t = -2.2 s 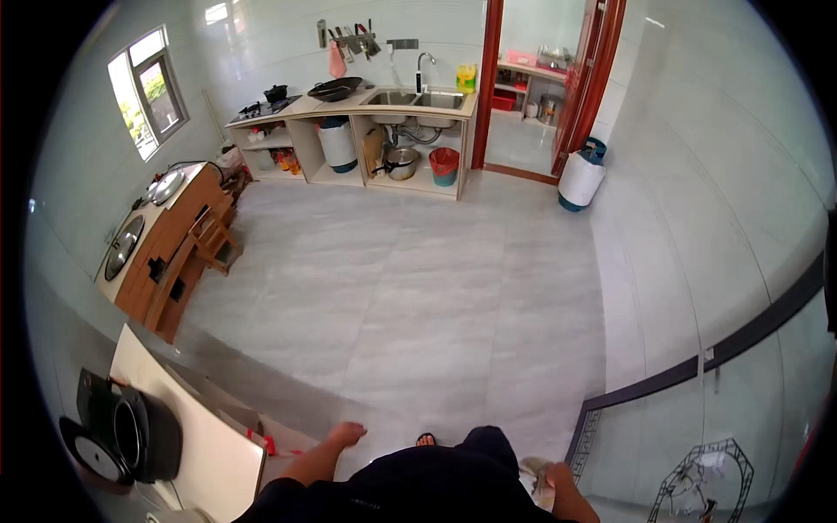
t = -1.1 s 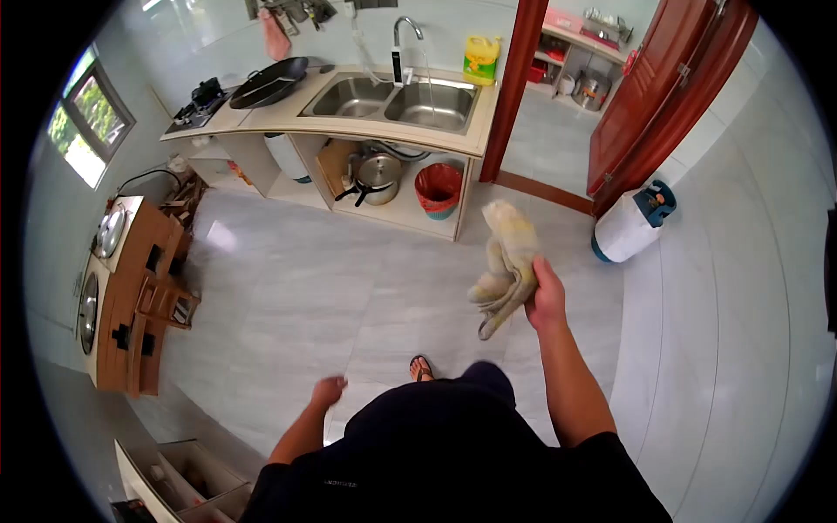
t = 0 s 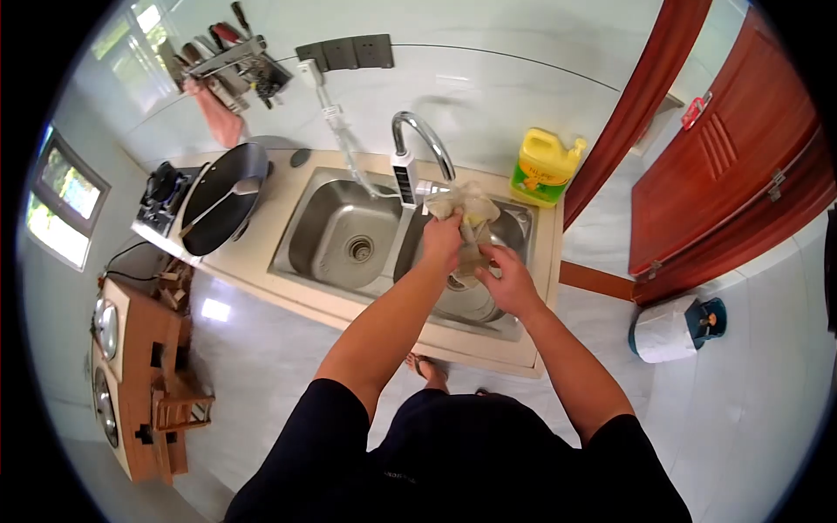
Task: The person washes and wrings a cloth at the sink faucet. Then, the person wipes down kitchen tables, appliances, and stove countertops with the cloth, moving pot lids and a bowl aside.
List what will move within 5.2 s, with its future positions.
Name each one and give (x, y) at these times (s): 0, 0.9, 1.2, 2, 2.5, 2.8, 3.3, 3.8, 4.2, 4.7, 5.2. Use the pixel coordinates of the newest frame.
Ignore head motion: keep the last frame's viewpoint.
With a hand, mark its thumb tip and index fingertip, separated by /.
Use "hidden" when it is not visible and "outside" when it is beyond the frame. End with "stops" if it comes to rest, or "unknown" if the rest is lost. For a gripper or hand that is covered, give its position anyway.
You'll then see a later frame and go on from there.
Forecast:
grey and yellow striped cloth: (468, 225) (475, 247) (479, 241) (499, 261) (493, 232) (475, 222) (467, 251) (480, 245) (475, 234) (458, 256) (467, 250)
left hand: (459, 204)/(459, 204) (464, 228)/(466, 233) (465, 218)/(467, 222) (490, 250)/(476, 250) (481, 270)/(485, 249) (463, 228)/(471, 228) (447, 255)/(441, 251) (441, 273)/(434, 255) (420, 221)/(427, 222) (430, 221)/(446, 234) (463, 223)/(470, 225)
right hand: (477, 272)/(481, 247) (487, 252)/(489, 237) (491, 238)/(498, 243) (522, 245)/(526, 252) (502, 221)/(505, 223) (468, 229)/(475, 209) (491, 236)/(485, 241) (510, 223)/(514, 212) (512, 201)/(504, 206) (443, 218)/(448, 227) (470, 234)/(457, 244)

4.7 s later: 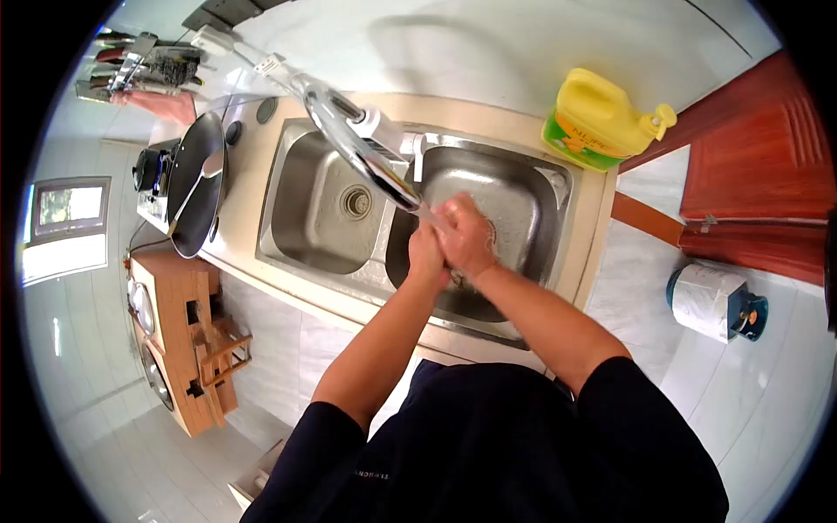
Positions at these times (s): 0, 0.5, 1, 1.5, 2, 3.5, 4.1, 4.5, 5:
grey and yellow striped cloth: (458, 255) (473, 241) (461, 245) (465, 240) (470, 233) (477, 267) (473, 270) (494, 300) (434, 253)
left hand: (419, 205)/(446, 211) (459, 225)/(472, 220) (443, 224)/(458, 218) (450, 230)/(455, 223) (466, 234)/(480, 230) (458, 249)/(457, 244) (467, 267)/(475, 257) (484, 296)/(496, 274) (424, 235)/(445, 236)
right hand: (433, 207)/(443, 214) (482, 205)/(467, 210) (461, 246)/(469, 236) (484, 198)/(494, 193) (439, 253)/(447, 236) (654, 101)/(647, 134) (484, 265)/(481, 258) (519, 231)/(477, 246) (411, 280)/(415, 254)

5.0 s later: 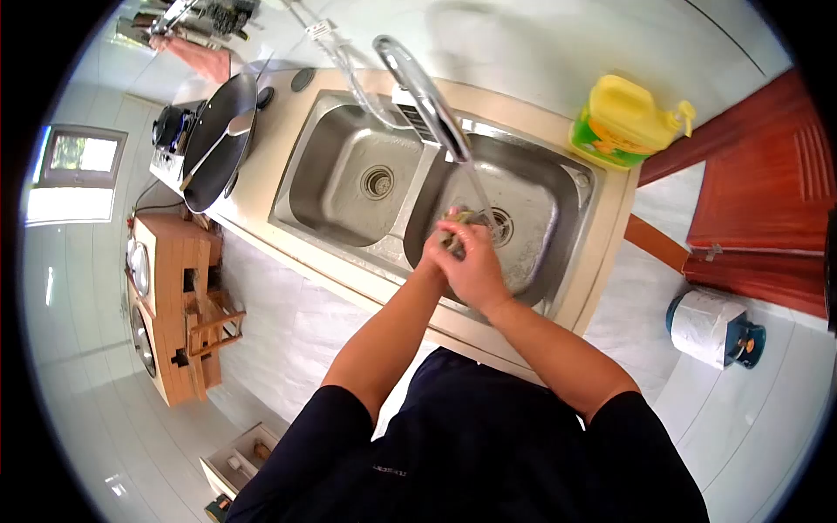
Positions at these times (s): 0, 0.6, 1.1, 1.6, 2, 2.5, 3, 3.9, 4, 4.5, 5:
grey and yellow striped cloth: (458, 231) (452, 227) (433, 223) (468, 227) (451, 225) (457, 222) (442, 200) (428, 225) (437, 234) (442, 232) (455, 229)
left hand: (448, 215)/(468, 220) (433, 190)/(443, 186) (439, 195)/(470, 208) (437, 210)/(449, 213) (451, 205)/(462, 214) (467, 216)/(467, 214) (430, 187)/(429, 188) (446, 195)/(432, 175) (440, 193)/(438, 186) (453, 194)/(454, 193) (462, 212)/(456, 207)
right hand: (435, 251)/(442, 227) (479, 219)/(458, 224) (401, 259)/(409, 241) (490, 204)/(483, 199) (437, 206)/(448, 197) (430, 233)/(433, 217) (477, 214)/(450, 232) (494, 202)/(446, 212) (482, 215)/(463, 223) (433, 226)/(426, 235) (433, 250)/(459, 235)

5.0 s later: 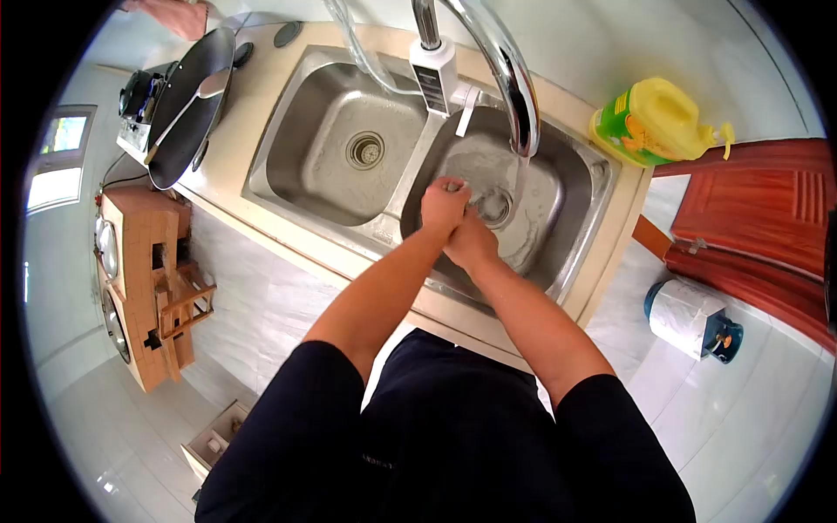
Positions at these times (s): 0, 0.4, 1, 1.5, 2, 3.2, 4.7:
grey and yellow striped cloth: (458, 209) (445, 227) (420, 265) (459, 210) (463, 219) (522, 287) (254, 507)
left hand: (467, 191)/(459, 185) (422, 170)/(421, 152) (437, 186)/(462, 169) (464, 176)/(466, 169) (462, 153)/(446, 147) (518, 292)/(502, 260) (273, 517)/(261, 511)
right hand: (434, 233)/(461, 216) (483, 209)/(462, 214) (422, 310)/(373, 295) (429, 230)/(448, 220) (446, 249)/(460, 233) (513, 327)/(539, 284) (234, 508)/(231, 499)

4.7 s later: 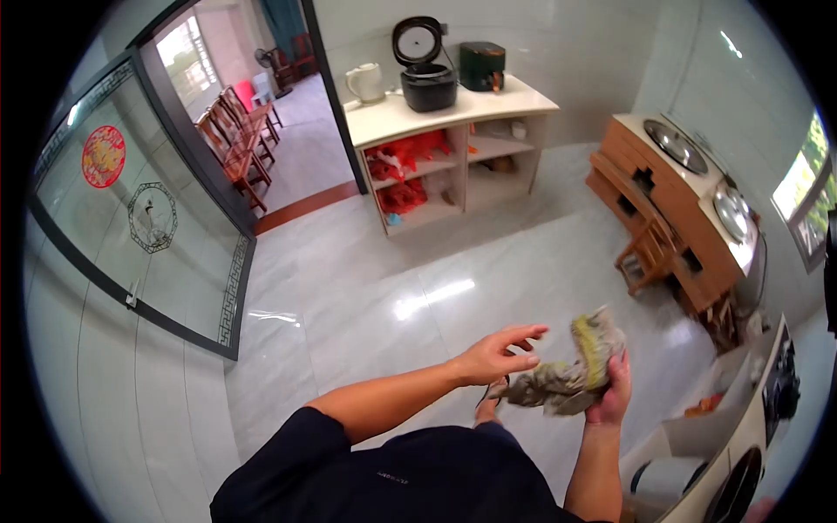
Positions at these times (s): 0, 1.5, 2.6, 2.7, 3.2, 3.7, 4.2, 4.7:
grey and yellow striped cloth: (575, 370) (379, 148) (370, 120) (369, 119) (374, 122) (384, 114) (395, 124) (362, 117)
left hand: (530, 362)/(545, 332) (357, 157)/(354, 158) (359, 116)/(355, 112) (358, 116)/(355, 111) (369, 125)/(366, 120) (382, 110)/(380, 105) (391, 131)/(393, 125) (350, 125)/(345, 121)
right hand: (615, 358)/(610, 332) (397, 129)/(398, 128) (363, 117)/(366, 109) (362, 117)/(366, 110) (373, 124)/(374, 116) (383, 104)/(390, 96) (398, 127)/(402, 117) (349, 118)/(348, 111)

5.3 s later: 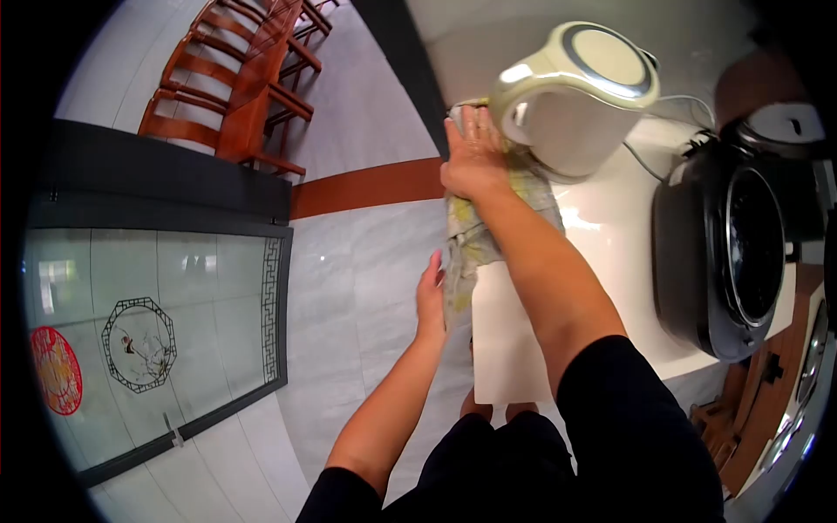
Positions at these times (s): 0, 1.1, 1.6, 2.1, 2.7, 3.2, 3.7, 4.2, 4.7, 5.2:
grey and yellow striped cloth: (494, 203) (604, 202) (616, 363) (526, 356) (732, 332) (765, 308) (742, 321) (765, 306) (766, 310) (753, 311)
left hand: (446, 261)/(444, 251) (474, 88)/(467, 74) (500, 97)/(465, 50) (429, 335)/(436, 311) (578, 395)/(590, 381) (684, 391)/(702, 383) (745, 348)/(758, 318) (770, 316)/(777, 299) (767, 330)/(776, 310) (747, 341)/(754, 317)
right hand: (448, 160)/(457, 119) (604, 154)/(607, 129) (626, 357)/(646, 327) (487, 369)/(494, 328) (718, 335)/(738, 310) (772, 292)/(783, 281) (722, 331)/(733, 302) unknown

